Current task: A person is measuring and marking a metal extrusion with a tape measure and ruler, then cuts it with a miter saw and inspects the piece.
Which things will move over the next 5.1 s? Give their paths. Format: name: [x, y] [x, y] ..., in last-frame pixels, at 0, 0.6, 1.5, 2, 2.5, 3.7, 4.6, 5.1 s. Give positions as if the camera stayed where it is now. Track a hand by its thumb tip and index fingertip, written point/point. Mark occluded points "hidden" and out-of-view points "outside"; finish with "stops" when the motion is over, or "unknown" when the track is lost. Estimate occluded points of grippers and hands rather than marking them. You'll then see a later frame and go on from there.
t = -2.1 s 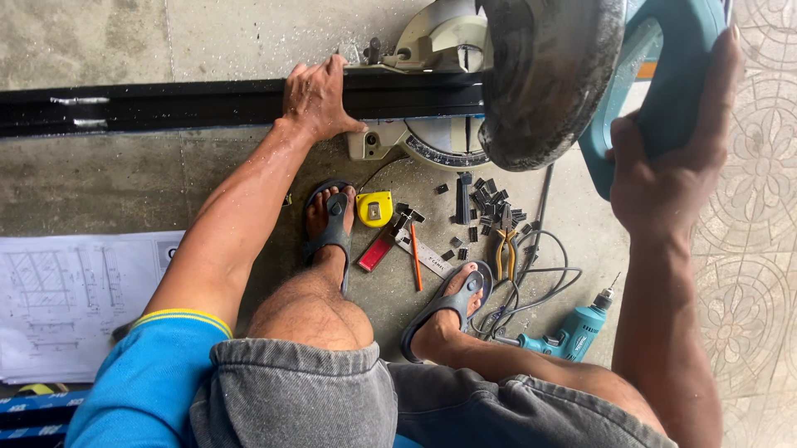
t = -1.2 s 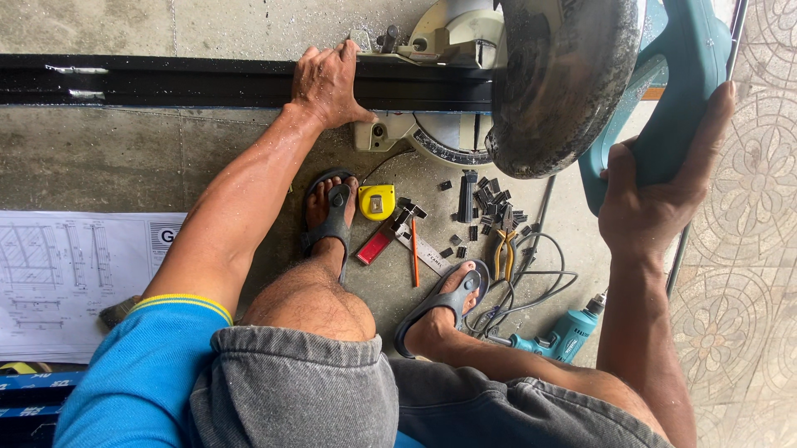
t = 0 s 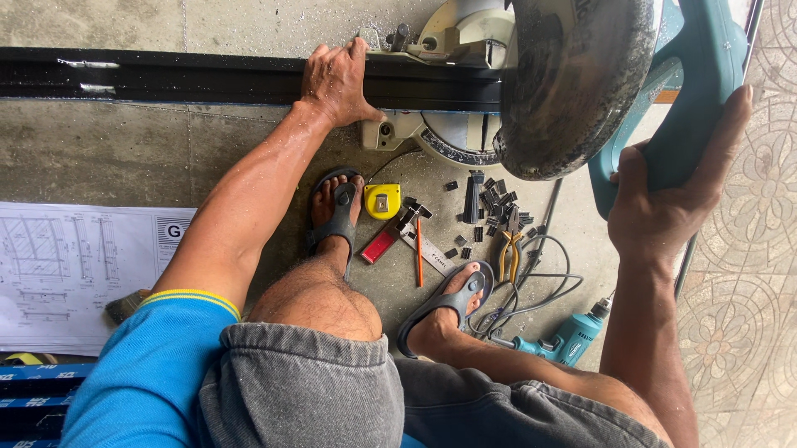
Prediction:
long black aluminium extrusion: [249, 80] [250, 78] [248, 79] [248, 79] [245, 79] [243, 81] [252, 82] [231, 96]
miter saw with teal handle: [588, 87] [589, 86] [587, 86] [585, 87] [583, 87] [584, 85] [603, 74] [559, 86]
left hand: [390, 127]/[365, 50] [393, 125]/[367, 49] [393, 120]/[360, 62] [395, 125]/[364, 64] [396, 125]/[363, 64] [396, 122]/[361, 70] [388, 126]/[352, 65] [320, 141]/[284, 82]
right hand: [635, 162]/[747, 102] [636, 162]/[744, 105] [633, 163]/[738, 112] [628, 167]/[732, 117] [624, 165]/[730, 121] [625, 171]/[726, 124] [717, 83]/outside unknown

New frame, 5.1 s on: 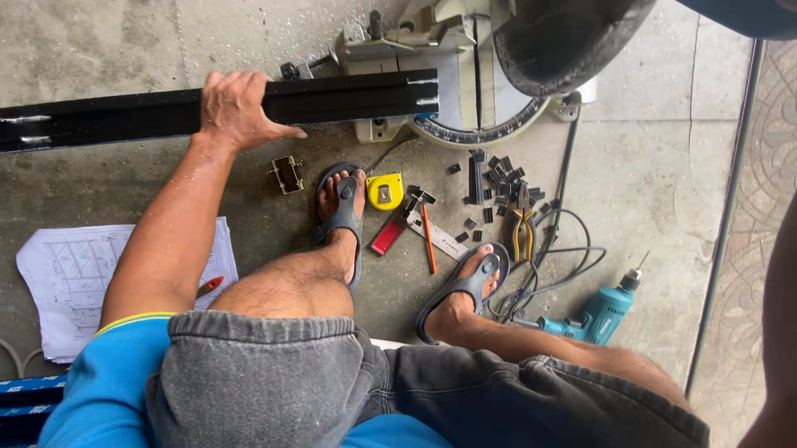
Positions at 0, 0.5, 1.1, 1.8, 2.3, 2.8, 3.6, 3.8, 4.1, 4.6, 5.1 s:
long black aluminium extrusion: [218, 109] [213, 122] [191, 114] [202, 106] [211, 104] [234, 95] [241, 98] [241, 94] [237, 94] [206, 99] [156, 117]
short black extrusion offcut: [418, 200] [418, 200] [417, 195] [392, 104] [394, 107] [388, 100] [384, 104] [382, 103] [381, 105] [384, 102] [393, 101]
left hand: [308, 142]/[267, 90] [273, 154]/[229, 102] [349, 141]/[326, 86] [393, 125]/[378, 59] [392, 126]/[380, 66] [396, 122]/[384, 74] [390, 120]/[384, 74] [388, 124]/[385, 74] [388, 127]/[386, 73] [382, 127]/[382, 63] [390, 126]/[378, 70]

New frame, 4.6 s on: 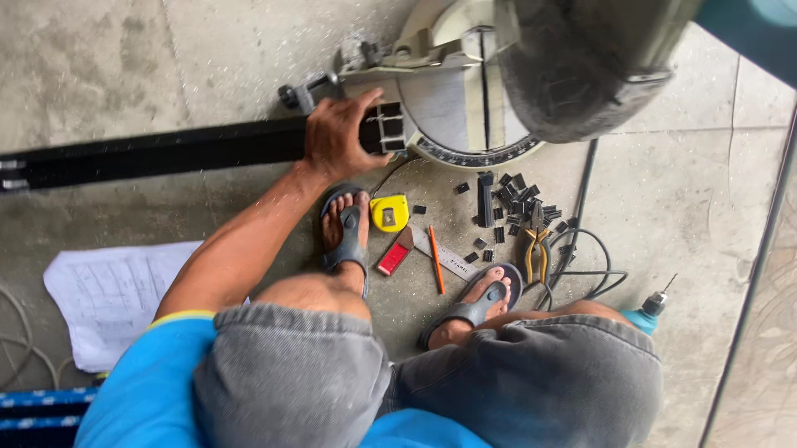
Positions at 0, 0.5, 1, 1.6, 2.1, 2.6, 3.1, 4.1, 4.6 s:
long black aluminium extrusion: [199, 147] [155, 160] [161, 160] [170, 166] [174, 164] [176, 165] [175, 166] [187, 162] [191, 162]
teal electric drill: [640, 320] hidden hidden [452, 160] [383, 111] [378, 114] [359, 118] [377, 119] [379, 119]
short black extrusion offcut: [387, 128] [388, 129] [391, 129] [393, 138] [392, 140] stops
left hand: [385, 157]/[381, 97] [393, 156]/[378, 103] [393, 160]/[379, 109] [396, 165]/[379, 118] [398, 172]/[383, 117] stops
right hand: [517, 264]/[530, 251] [663, 234]/[682, 205] unknown

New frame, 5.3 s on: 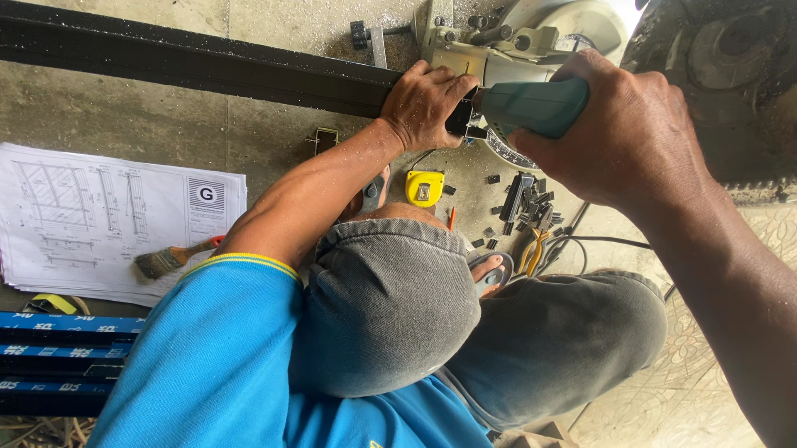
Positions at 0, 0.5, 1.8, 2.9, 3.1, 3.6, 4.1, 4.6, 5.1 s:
teal electric drill: [533, 107] [533, 108] [556, 152] [527, 140] stops
right hand: [519, 142]/[553, 91] [519, 143]/[550, 91] [538, 193]/[576, 138] [512, 177]/[541, 122] stops

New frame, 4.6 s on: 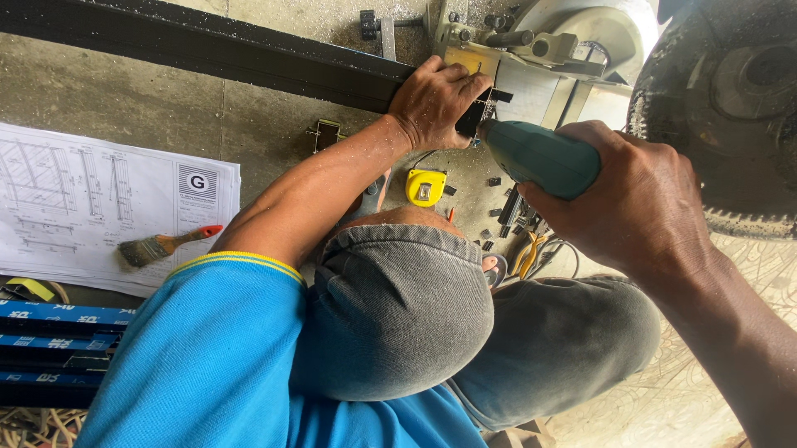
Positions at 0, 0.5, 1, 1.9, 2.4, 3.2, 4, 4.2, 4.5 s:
teal electric drill: [543, 157] [543, 156] [536, 154] [643, 231] [597, 184] [550, 163] [530, 162] [534, 152] [537, 167]
short black extrusion offcut: [481, 115] [480, 114] [479, 114] [476, 126] [459, 179] [482, 193] stops
left hand: [466, 147]/[489, 85] [468, 148]/[490, 86] [469, 146]/[490, 85] [466, 159]/[491, 103] [453, 144]/[484, 77] [461, 136]/[462, 80] stops
right hand: [532, 193]/[554, 144] [532, 193]/[557, 143] [528, 192]/[548, 141] [618, 268]/[673, 209] [576, 226]/[620, 174] [532, 197]/[562, 154] [519, 200]/[544, 155] [524, 193]/[554, 146] [525, 206]/[555, 158]

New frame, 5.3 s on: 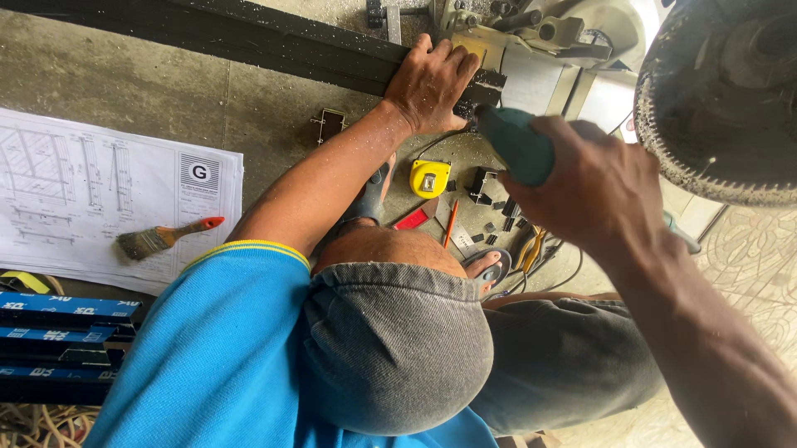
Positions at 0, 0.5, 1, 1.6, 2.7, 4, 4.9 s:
long black aluminium extrusion: [255, 37] [252, 37] [253, 38] [251, 38] [264, 52] [53, 247] [131, 302]
teal electric drill: [517, 142] [593, 115] [580, 108] [516, 94] [701, 312] hidden hidden
left hand: [469, 127]/[470, 63] [463, 125]/[469, 66] [464, 124]/[471, 64] [467, 126]/[470, 68] [468, 139]/[482, 76] [376, 225]/[352, 176] outside
right hand: [511, 182]/[532, 130] [574, 151]/[620, 102] [560, 142]/[600, 101] [516, 125]/[546, 94] [675, 342]/[733, 324] [602, 217]/[614, 175] [505, 381]/[480, 301]

